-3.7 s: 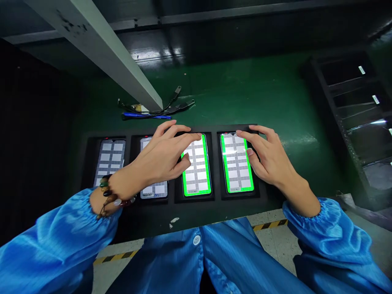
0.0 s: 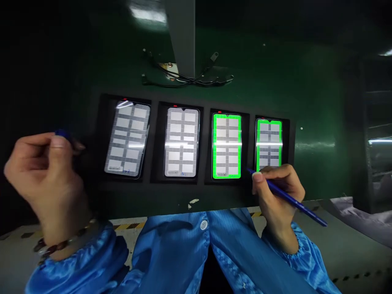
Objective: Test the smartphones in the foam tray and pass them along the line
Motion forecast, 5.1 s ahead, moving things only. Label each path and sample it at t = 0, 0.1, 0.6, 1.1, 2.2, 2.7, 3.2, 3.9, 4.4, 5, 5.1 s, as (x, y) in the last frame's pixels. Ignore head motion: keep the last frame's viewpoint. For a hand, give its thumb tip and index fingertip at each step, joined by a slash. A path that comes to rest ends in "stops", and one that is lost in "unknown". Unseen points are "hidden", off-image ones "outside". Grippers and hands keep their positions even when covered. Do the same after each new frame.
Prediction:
blue pen: (289, 198) (271, 205) (246, 210) (249, 214) (168, 83) stops
blue pen cap: hidden (94, 155) (183, 199) (208, 211) (152, 74) stops
right hand: (251, 174)/(262, 185) (242, 183)/(252, 188) (218, 197)/(235, 213) (217, 208)/(239, 225) (295, 132)/(282, 123) (289, 136)/(275, 125) (287, 172)/(279, 157) (281, 183)/(271, 169) (297, 180)/(285, 167) (295, 175)/(282, 162) (292, 173)/(279, 159)

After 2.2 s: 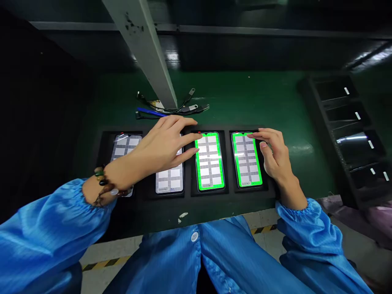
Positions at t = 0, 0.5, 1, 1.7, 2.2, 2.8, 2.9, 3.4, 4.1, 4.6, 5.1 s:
left hand: (195, 149)/(201, 139) (203, 157)/(207, 142) (205, 187)/(211, 172) (196, 191)/(203, 179) (213, 191)/(218, 177) (193, 181)/(199, 169) (198, 180)/(204, 168) (195, 178)/(201, 166) (202, 157)/(208, 142) (197, 174)/(203, 162) (210, 176)/(215, 160)
right hand: (261, 143)/(250, 136) (258, 147)/(247, 139) (264, 179)/(252, 165) (261, 189)/(247, 177) (274, 185)/(260, 174) (271, 181)/(256, 170) (267, 179)/(253, 167) (275, 175)/(260, 164) (258, 150)/(245, 140) (257, 174)/(241, 161) (273, 170)/(260, 158)

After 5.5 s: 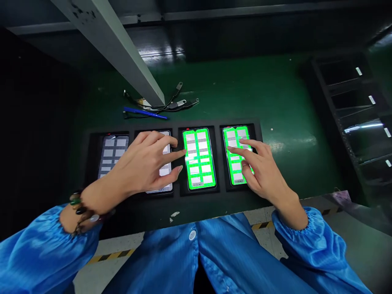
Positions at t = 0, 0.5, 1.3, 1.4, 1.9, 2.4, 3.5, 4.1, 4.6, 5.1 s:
black foam tray with four lit smartphones: (176, 161) (176, 161) (176, 161) (176, 161) (196, 152) (208, 150) stops
left hand: (180, 165)/(185, 154) (198, 165)/(203, 151) (196, 151)/(203, 137) (173, 143)/(178, 126) (111, 164)/(105, 150) (135, 158)/(133, 139) (138, 215)/(136, 198) (154, 209)/(161, 190) (145, 164)/(155, 147) (141, 150)/(152, 137)
right hand: (246, 162)/(229, 151) (264, 159)/(248, 147) (266, 149)/(252, 137) (260, 157)/(252, 138) (257, 139)/(251, 123) (175, 144)/(164, 136) (197, 197)/(177, 192) (218, 182)/(199, 174) (207, 147)/(190, 135) (198, 137)/(183, 125)

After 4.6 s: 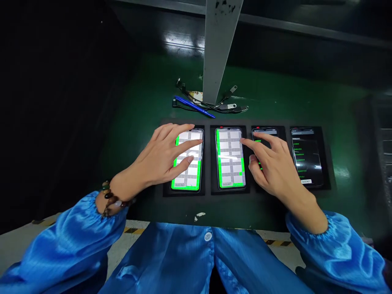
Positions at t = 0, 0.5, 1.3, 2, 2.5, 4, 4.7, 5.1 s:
left hand: (190, 158)/(200, 142) (190, 143)/(199, 132) (183, 146)/(190, 135) (176, 196)/(188, 185) (166, 189)/(176, 177) (189, 192)/(196, 184) (183, 186)/(193, 181) (181, 186)/(189, 180)
right hand: (252, 158)/(240, 141) (247, 145)/(234, 130) (240, 146)/(226, 133) (246, 195)/(228, 182) (237, 192)/(217, 177) (256, 196)/(245, 185) (248, 207)/(242, 185) (246, 191)/(237, 172)

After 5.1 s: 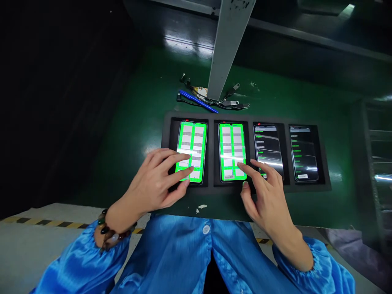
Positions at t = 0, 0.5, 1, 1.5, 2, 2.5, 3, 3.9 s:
left hand: (184, 177)/(192, 172) (172, 168)/(180, 158) (181, 165)/(188, 156) (194, 163)/(201, 152) (171, 168)/(179, 158) (188, 170)/(197, 158) (189, 158)/(195, 146) (196, 146)/(204, 137)
right hand: (247, 183)/(240, 165) (240, 176)/(228, 157) (245, 170)/(232, 153) (254, 163)/(242, 151) (235, 171)/(221, 159) (252, 153)/(239, 142) (256, 150)/(242, 139) (256, 138)/(241, 129)

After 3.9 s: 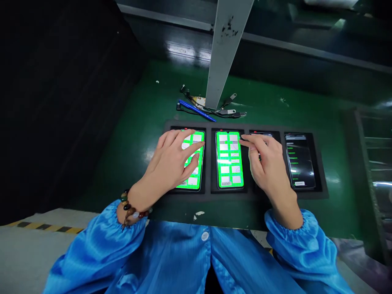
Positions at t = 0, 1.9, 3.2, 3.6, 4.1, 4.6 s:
black foam tray with four lit smartphones: (247, 160) (236, 159) (234, 156) stops
left hand: (195, 154)/(202, 144) (166, 130)/(168, 121) (202, 156)/(211, 149) (203, 156)/(211, 144) (201, 156)/(209, 146) (179, 149)/(189, 142)

